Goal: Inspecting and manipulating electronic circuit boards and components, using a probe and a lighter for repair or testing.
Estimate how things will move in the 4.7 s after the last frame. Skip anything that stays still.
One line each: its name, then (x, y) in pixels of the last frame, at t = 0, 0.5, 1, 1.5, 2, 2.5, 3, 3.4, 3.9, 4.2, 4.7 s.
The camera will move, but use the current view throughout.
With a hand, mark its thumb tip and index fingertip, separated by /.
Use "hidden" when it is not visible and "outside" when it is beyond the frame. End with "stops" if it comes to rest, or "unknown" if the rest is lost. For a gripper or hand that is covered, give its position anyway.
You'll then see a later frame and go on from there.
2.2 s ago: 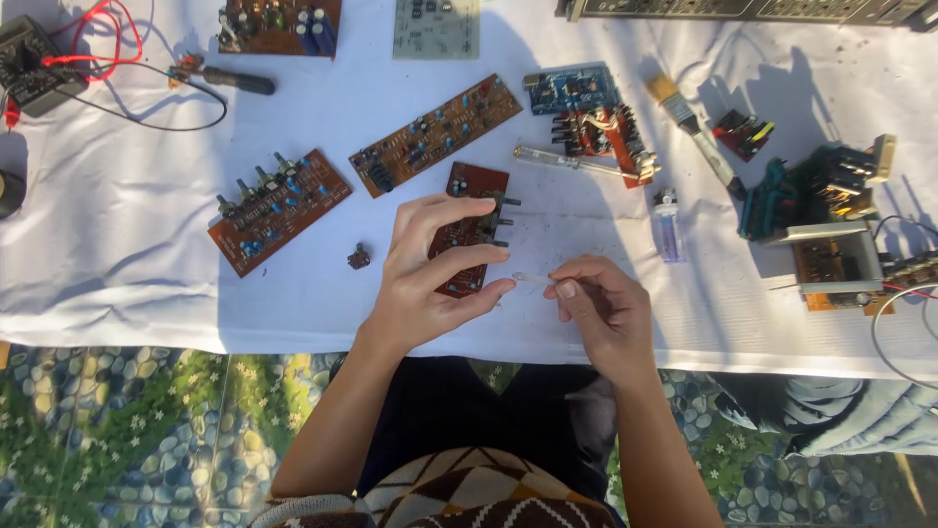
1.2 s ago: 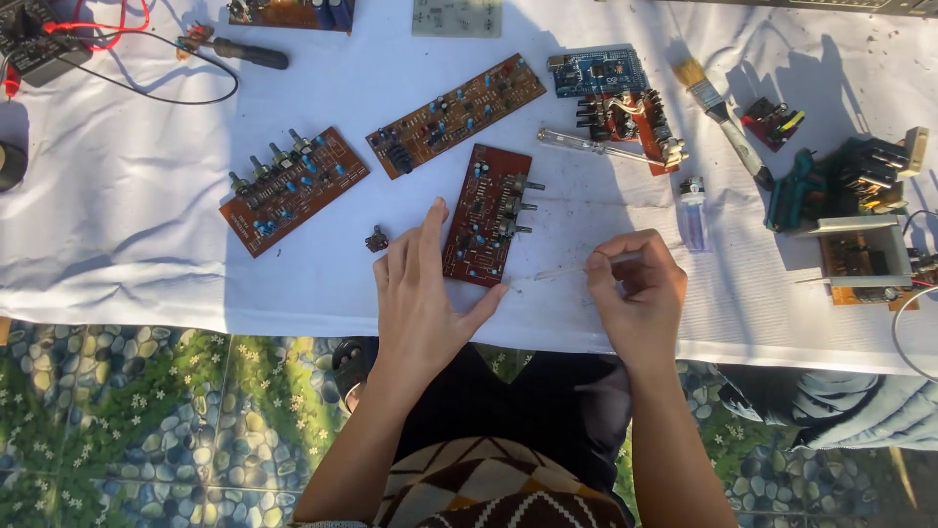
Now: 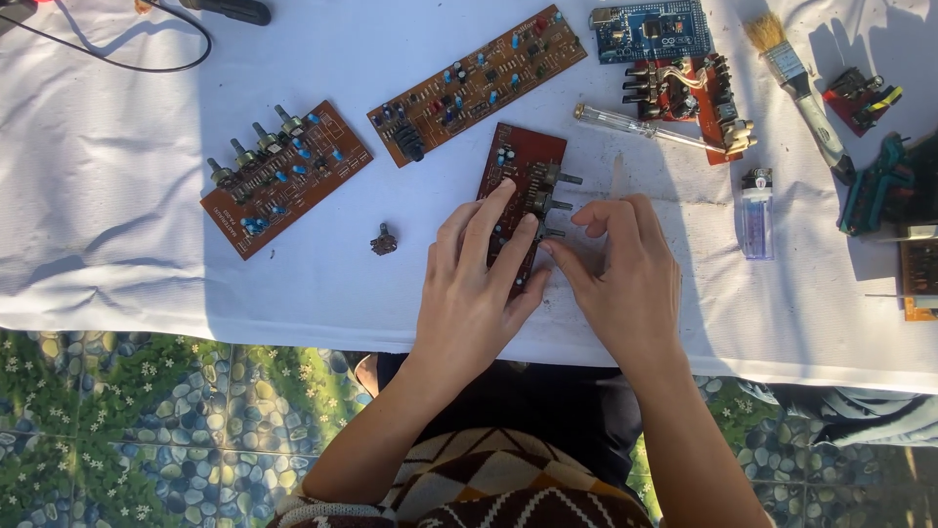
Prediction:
translucent glue stick: (616, 195) (615, 197) (615, 208) (608, 201) (609, 192) (608, 199) (605, 194) (603, 210) (607, 216) (645, 237) (651, 252)
right hand: (550, 242)/(582, 225) (549, 243)/(581, 226) (557, 244)/(576, 231) (551, 243)/(571, 226) (548, 240)/(572, 219) (550, 243)/(573, 225) (551, 237)/(574, 220) (560, 245)/(567, 231) (572, 231)/(568, 232) (606, 239)/(622, 244) (601, 260)/(606, 254)

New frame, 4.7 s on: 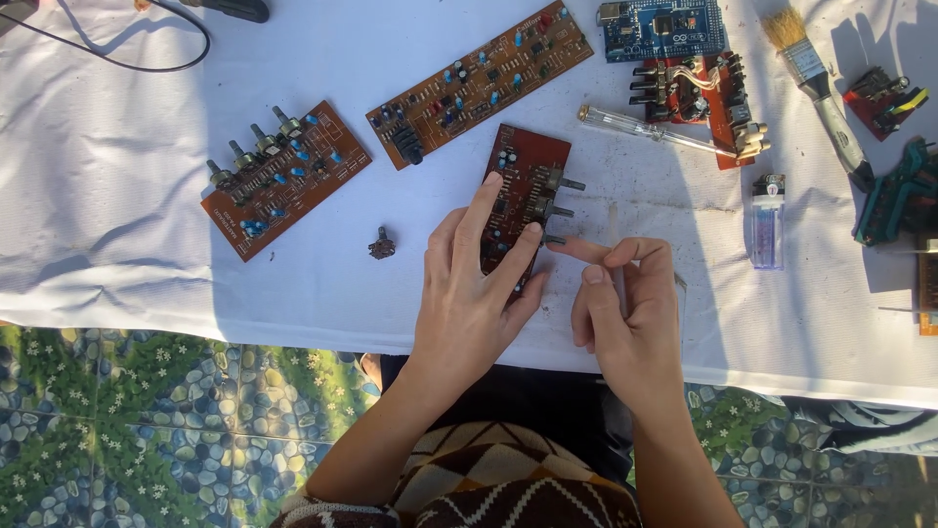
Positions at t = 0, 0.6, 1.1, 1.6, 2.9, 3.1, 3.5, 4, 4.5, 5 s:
translucent glue stick: (652, 264) (649, 262) (618, 248) (615, 252) (620, 279) (616, 277) (630, 255) (627, 252) (650, 270) (683, 280)
left hand: (539, 269)/(539, 232) (539, 270)/(539, 233) (539, 272)/(539, 236) (538, 270)/(538, 233) (539, 270)/(536, 228) (540, 272)/(535, 233) (542, 271)/(535, 230) (541, 271)/(535, 234) (544, 260)/(537, 234) (560, 284)/(519, 217)
right hand: (601, 270)/(606, 264) (613, 263)/(615, 256) (579, 265)/(601, 254) (572, 269)/(600, 248) (576, 294)/(601, 265) (573, 293)/(599, 261) (586, 277)/(616, 261) (590, 273)/(608, 262) (598, 276)/(604, 267) (646, 306)/(668, 279)

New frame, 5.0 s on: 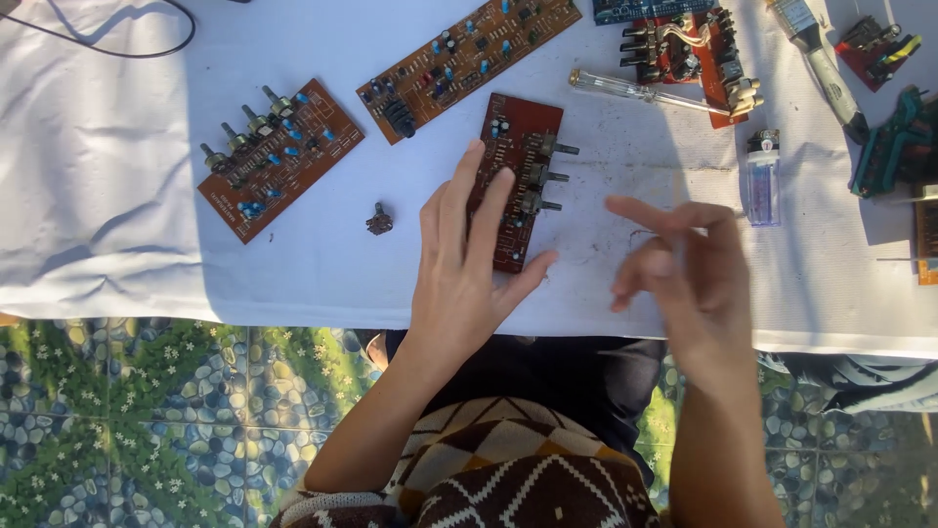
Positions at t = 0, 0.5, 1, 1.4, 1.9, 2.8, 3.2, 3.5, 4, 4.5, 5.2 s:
translucent glue stick: (680, 235) (717, 253) (666, 214) stops
small potentiometer: (380, 220) (380, 220) (380, 220) (384, 219) (541, 224) (593, 235) (621, 220) (579, 278) (574, 270) (574, 262) (576, 257)
left hand: (558, 245)/(513, 176) (525, 270)/(479, 208) (440, 324)/(445, 322) (400, 227)/(388, 213) (540, 241)/(550, 218) (590, 253)/(582, 236) (544, 229)/(562, 198) (533, 259)/(535, 211) stops
right hand: (643, 259)/(665, 233) (713, 258)/(734, 264) (664, 226)/(677, 205) (676, 226)/(670, 222) (680, 227)/(672, 221) (602, 270)/(593, 256) (613, 229)/(608, 228) (565, 290)/(575, 274) (557, 282)/(568, 264) (558, 273)/(571, 265) (560, 266)/(582, 279)

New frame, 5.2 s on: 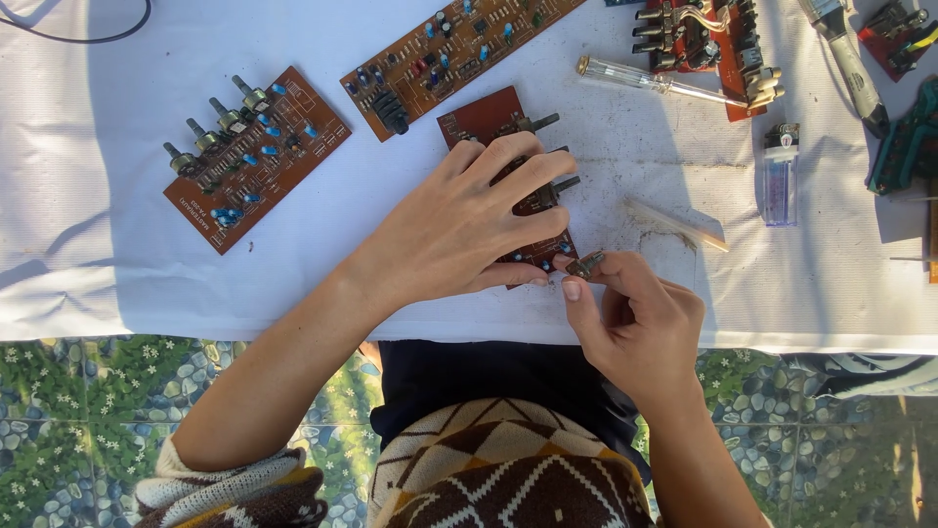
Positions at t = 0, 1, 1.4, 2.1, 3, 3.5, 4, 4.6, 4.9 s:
small potentiometer: (585, 265) (590, 262) (583, 272) (580, 275) (634, 261) (604, 303) (588, 281) (562, 222) (561, 222)
left hand: (545, 271)/(544, 219) (552, 278)/(532, 228) (541, 285)/(541, 225) (538, 282)/(548, 223) (589, 310)/(590, 245) (594, 325)/(604, 283) (508, 296)/(457, 226) (508, 268)/(485, 210) (505, 269)/(486, 211)
right hand: (572, 281)/(593, 292) (582, 281)/(600, 286) (574, 292)/(582, 287) (568, 293)/(578, 285) (655, 277)/(608, 267) (620, 313)/(618, 276) (600, 290)/(585, 265) (572, 238)/(565, 212) (568, 238)/(575, 216)

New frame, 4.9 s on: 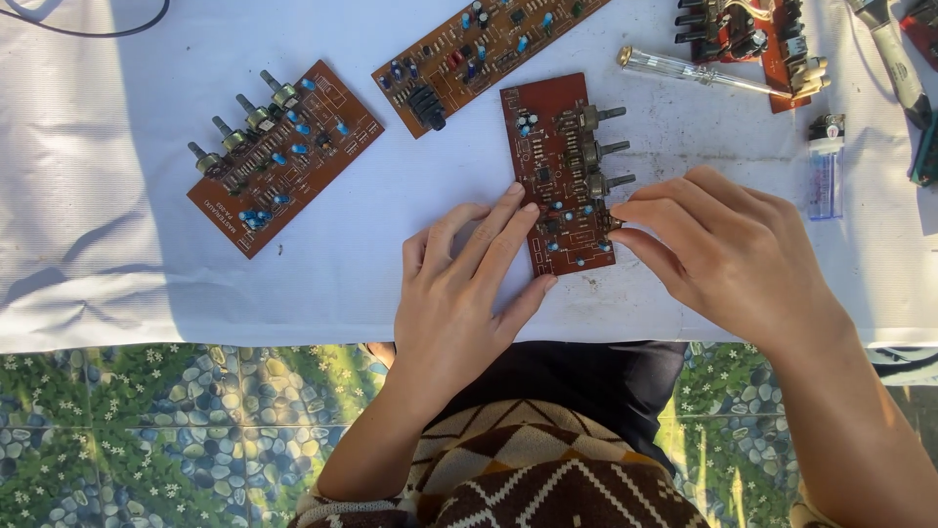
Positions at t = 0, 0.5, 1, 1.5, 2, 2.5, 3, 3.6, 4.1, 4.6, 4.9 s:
translucent glue stick: (720, 220) (720, 220) (720, 220) (720, 220) (738, 230) (695, 250) (619, 294) (789, 120) (750, 98) (750, 68) (754, 73)
small potentiometer: (607, 220) (606, 223) (619, 228) (639, 339) (555, 231) (524, 237) stops
translucent purple lighter: (825, 167) (825, 167) (825, 167) (825, 167) (825, 167) (825, 167) (842, 163) (815, 123) (773, 134) (765, 125) (772, 121)
left hand: (550, 269)/(535, 209) (549, 266)/(532, 208) (554, 275)/(531, 198) (624, 356)/(637, 325) (541, 238)/(528, 221) (487, 218)/(484, 178) (635, 314)/(656, 299) (764, 152)/(767, 126) (713, 116)/(712, 95) (710, 90)/(707, 77) (711, 93)/(715, 70)
right hand: (614, 236)/(623, 214) (615, 236)/(616, 218) (637, 223)/(620, 222) (692, 318)/(709, 296) (753, 228)/(740, 229) (707, 266)/(703, 254) (902, 203)/(888, 177) outside/(844, 152) (904, 89)/(801, 179) (871, 101)/(815, 167) (894, 99)/(829, 171)

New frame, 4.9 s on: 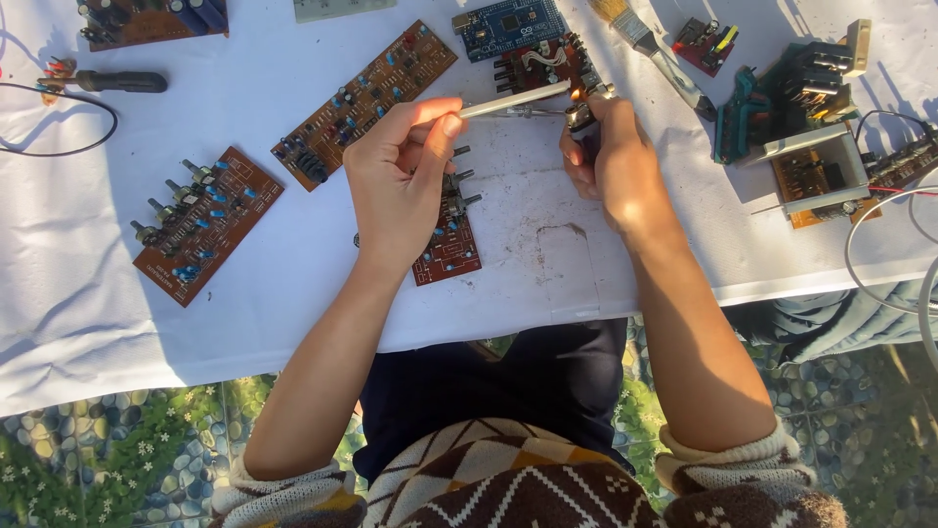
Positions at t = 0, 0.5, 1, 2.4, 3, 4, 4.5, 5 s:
translucent glue stick: (504, 103) (501, 107) (502, 111) (502, 118) (502, 118) (507, 121) (504, 120) (473, 119)
translucent purple lighter: (585, 135) (583, 138) (588, 144) (594, 146) (594, 144) (598, 145) (610, 144) (639, 165)
left hand: (451, 119)/(461, 105) (442, 117)/(453, 107) (445, 115)/(456, 114) (450, 116)/(462, 133) (448, 115)/(459, 135) (457, 116)/(464, 140) (454, 117)/(464, 140) (423, 112)/(428, 134)
right hand: (604, 104)/(584, 159) (602, 110)/(580, 135) (607, 114)/(592, 149) (607, 110)/(596, 171) (608, 109)/(598, 169) (611, 111)/(600, 170) (631, 99)/(599, 166) (645, 175)/(643, 140)

